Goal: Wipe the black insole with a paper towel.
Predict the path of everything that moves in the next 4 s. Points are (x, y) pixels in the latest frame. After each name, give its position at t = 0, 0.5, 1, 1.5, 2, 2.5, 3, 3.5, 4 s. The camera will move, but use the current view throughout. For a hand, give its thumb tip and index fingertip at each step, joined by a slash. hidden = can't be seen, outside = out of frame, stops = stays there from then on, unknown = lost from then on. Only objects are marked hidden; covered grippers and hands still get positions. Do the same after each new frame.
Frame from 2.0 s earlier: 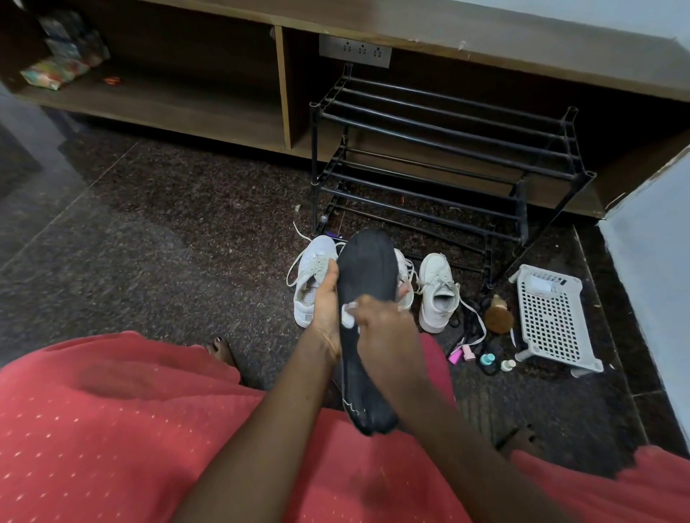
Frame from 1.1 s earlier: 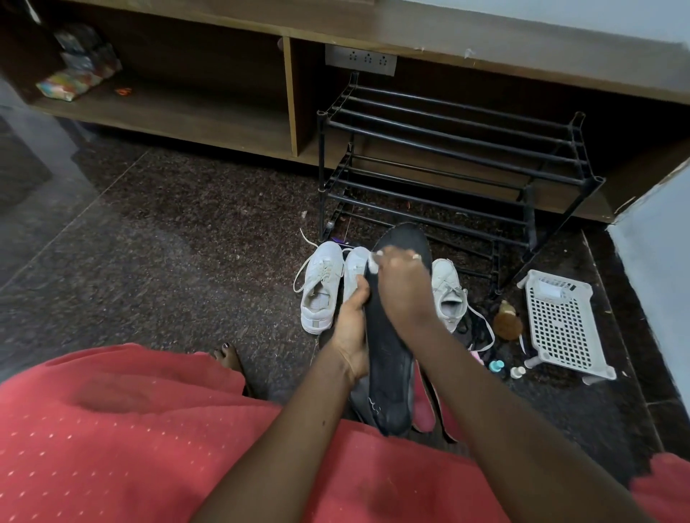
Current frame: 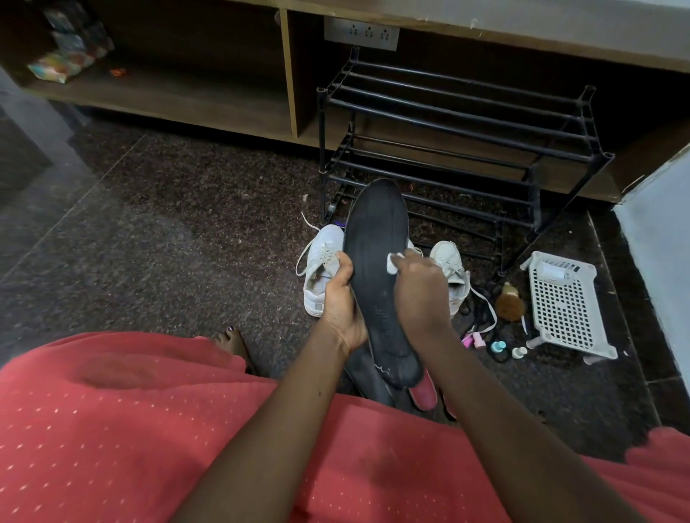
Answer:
black insole with loose thread: (379, 284) (378, 279) (377, 274) (365, 272) (361, 248) (365, 256) (390, 256) (393, 250) (383, 248)
folded white paper towel: (394, 263) (359, 337) (370, 323) (372, 330) (390, 315) (363, 319) (377, 281) (377, 278) (395, 289)
left hand: (346, 249)/(395, 259) (358, 254)/(392, 262) (347, 252)/(411, 264) (339, 249)/(392, 259) (334, 250)/(387, 248) (346, 252)/(399, 254) (354, 247)/(418, 258) (357, 231)/(427, 261) (360, 254)/(418, 264)
right hand: (409, 281)/(394, 279) (369, 347)/(352, 341) (381, 335)/(364, 324) (385, 337)/(369, 330) (401, 337)/(388, 325) (378, 327)/(359, 321) (387, 289)/(372, 280) (383, 284)/(369, 278) (402, 295)/(388, 296)

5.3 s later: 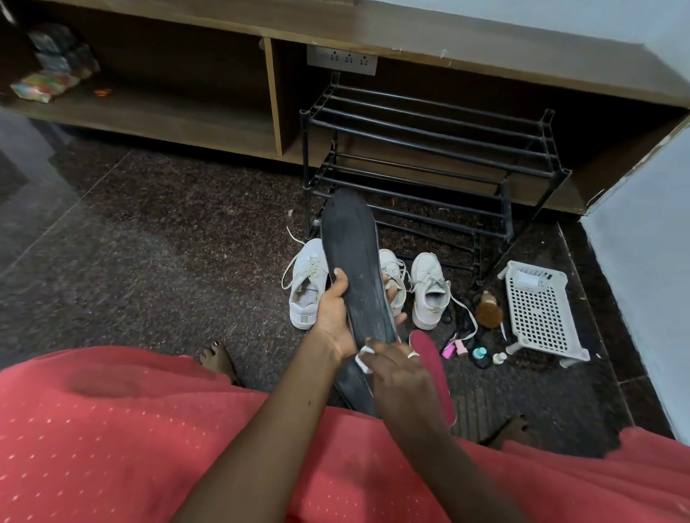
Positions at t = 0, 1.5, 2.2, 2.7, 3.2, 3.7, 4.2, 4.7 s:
black insole with loose thread: (358, 275) (367, 286) (363, 319) (365, 334) (364, 328) (352, 319) (336, 308) (356, 312)
folded white paper towel: (364, 359) (347, 329) (311, 368) (357, 304) (364, 282) (349, 337) (327, 363) (347, 328)
left hand: (343, 265)/(390, 281) (344, 254)/(390, 271) (248, 387)/(269, 371) (386, 291)/(389, 296) (350, 287)/(373, 289) (333, 280)/(358, 283) (325, 292)/(325, 289) (337, 298)/(350, 302)
right hand: (365, 361)/(358, 359) (349, 344)/(340, 335) (324, 381)/(311, 377) (366, 325)/(352, 317) (390, 307)/(366, 295) (360, 361)/(337, 354) (339, 382)/(316, 376) (356, 334)/(340, 325)

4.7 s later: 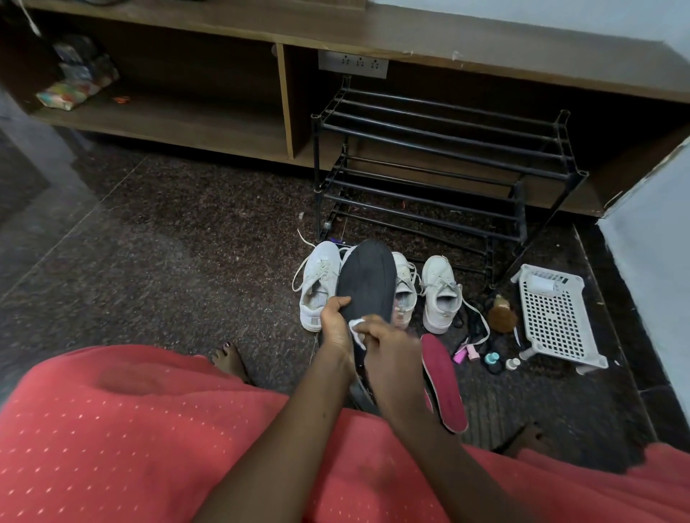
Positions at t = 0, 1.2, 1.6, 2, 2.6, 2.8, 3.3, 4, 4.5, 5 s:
black insole with loose thread: (367, 315) (343, 278) (351, 283) (335, 287) (358, 302) (357, 303) (299, 348) (295, 377) (293, 368) (293, 368)
black insole with grey patch: (361, 395) (361, 395) (361, 395) (361, 395) (361, 395) (361, 395) (361, 395) (361, 395) (354, 314) (367, 300)
folded white paper towel: (357, 331) (349, 327) (366, 280) (348, 348) (348, 325) (340, 298) (336, 363) (342, 381) (370, 375) (375, 363)
left hand: (347, 301)/(361, 305) (335, 279)/(364, 279) (349, 284)/(372, 281) (331, 289)/(356, 276) (320, 278)/(379, 292) (323, 278)/(372, 296) (296, 340)/(300, 345) (287, 378)/(280, 379) (340, 362)/(323, 369) (337, 356)/(342, 355)
right hand: (366, 338)/(350, 329) (366, 341)/(346, 329) (385, 305)/(364, 294) (363, 366)/(343, 353) (363, 337)/(344, 330) (353, 301)/(337, 302) (336, 369)/(336, 359) (343, 388)/(343, 378) (371, 383)/(373, 373) (375, 370)/(379, 360)

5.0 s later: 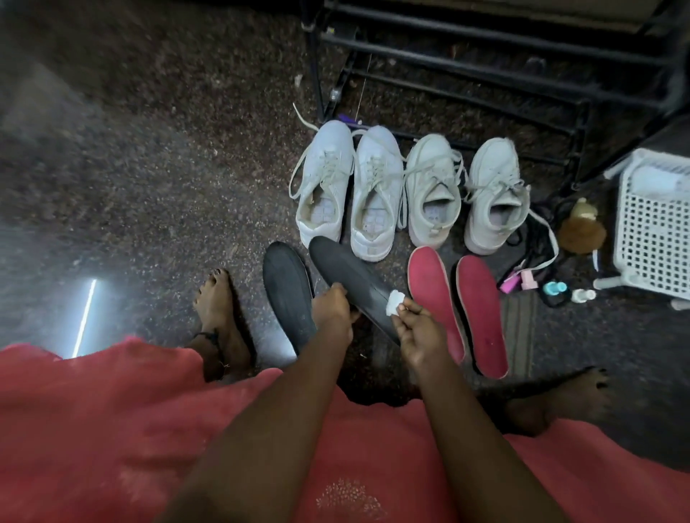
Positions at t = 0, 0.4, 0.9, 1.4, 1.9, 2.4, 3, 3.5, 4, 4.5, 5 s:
black insole with grey patch: (361, 289) hidden hidden hidden outside outside outside outside outside outside outside
folded white paper towel: (395, 303) (438, 340) (431, 407) (373, 414) (427, 382) (414, 360) (400, 360) (408, 343) (456, 292) (454, 281) (433, 300)
left hand: (344, 291)/(350, 291) (353, 290)/(363, 299) (354, 309)/(423, 258) (356, 259)/(465, 266) (413, 307)/(488, 350) (408, 313)/(467, 351) (403, 306)/(446, 330) (394, 305)/(447, 329) (407, 306)/(469, 326) (400, 304)/(469, 344) (391, 294)/(472, 316)
right hand: (394, 311)/(399, 300) (433, 351)/(448, 341) (430, 401)/(444, 400) (398, 447)/(358, 428) (436, 377)/(435, 329) (425, 359)/(423, 322) (422, 364)/(397, 349) (423, 330)/(404, 314) (479, 310)/(460, 302) (481, 296)/(456, 282) (451, 302)/(435, 264)

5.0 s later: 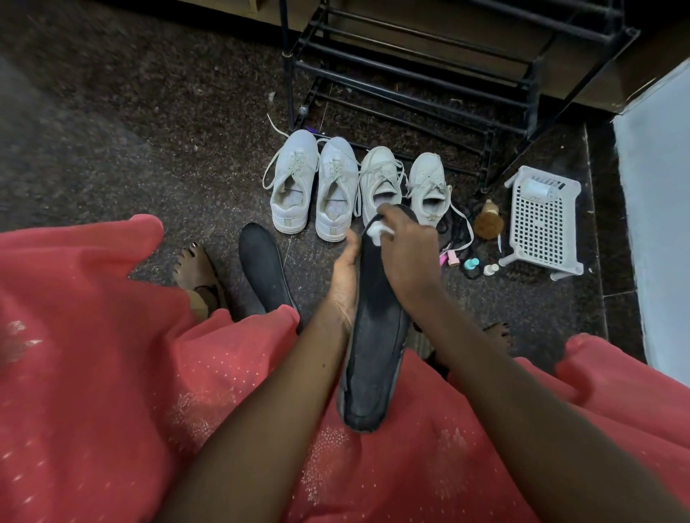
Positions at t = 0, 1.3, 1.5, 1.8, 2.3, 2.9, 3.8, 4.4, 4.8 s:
black insole with grey patch: (379, 318) (376, 274) (368, 273) (381, 282) (390, 278) (397, 268) (396, 251) (407, 250) (389, 250)
folded white paper towel: (377, 231) (365, 240) (356, 296) (369, 244) (375, 233) (385, 241) (379, 256) (401, 227) (377, 273)
left hand: (350, 231)/(401, 237) (350, 215)/(402, 228) (338, 213)/(386, 230) (355, 226)/(403, 244) (358, 220)/(404, 235) (375, 227)/(415, 244) (366, 211)/(419, 227) (385, 207)/(437, 224) (371, 209)/(409, 226)
right hand: (389, 231)/(379, 208) (382, 236)/(366, 226) (366, 299)/(359, 304) (379, 240)/(368, 232) (389, 227)/(376, 217) (395, 236)/(383, 231) (395, 266)/(382, 261) (412, 237)/(404, 243) (392, 281)/(383, 294)

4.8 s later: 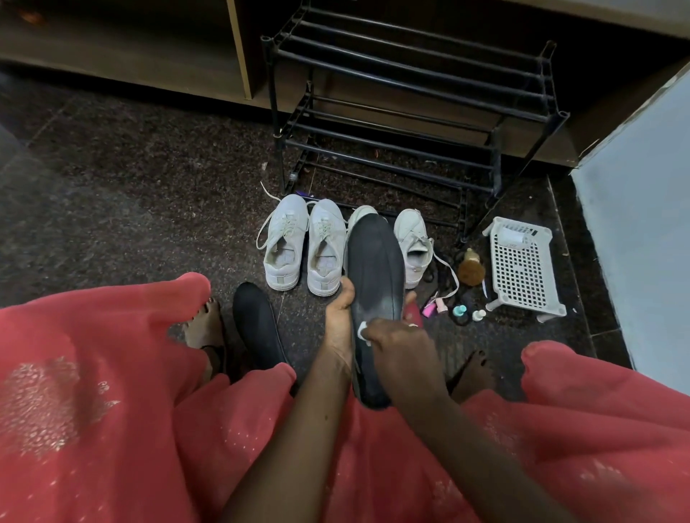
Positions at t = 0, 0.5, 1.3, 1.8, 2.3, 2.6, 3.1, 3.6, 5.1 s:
black insole with grey patch: (375, 307) (370, 293) (371, 293) (372, 283) (372, 286) (376, 283) (360, 280) stops
folded white paper towel: (363, 332) (377, 318) (369, 295) (344, 336) (334, 351) (351, 309) (342, 361) (360, 332) (345, 345)
left hand: (355, 271)/(392, 283) (344, 272)/(389, 283) (344, 270)/(388, 277) (359, 287)/(382, 291) (350, 302)/(372, 308) (351, 276)/(385, 289) (341, 275)/(388, 286) (341, 270)/(382, 277) (344, 278)/(379, 281)
right hand: (378, 339)/(370, 351) (389, 327)/(378, 327) (387, 295)/(373, 293) (356, 337)/(345, 346) (346, 354)/(335, 360) (367, 313)/(353, 308) (354, 352)/(341, 357) (376, 338)/(363, 337) (359, 345)/(348, 351)

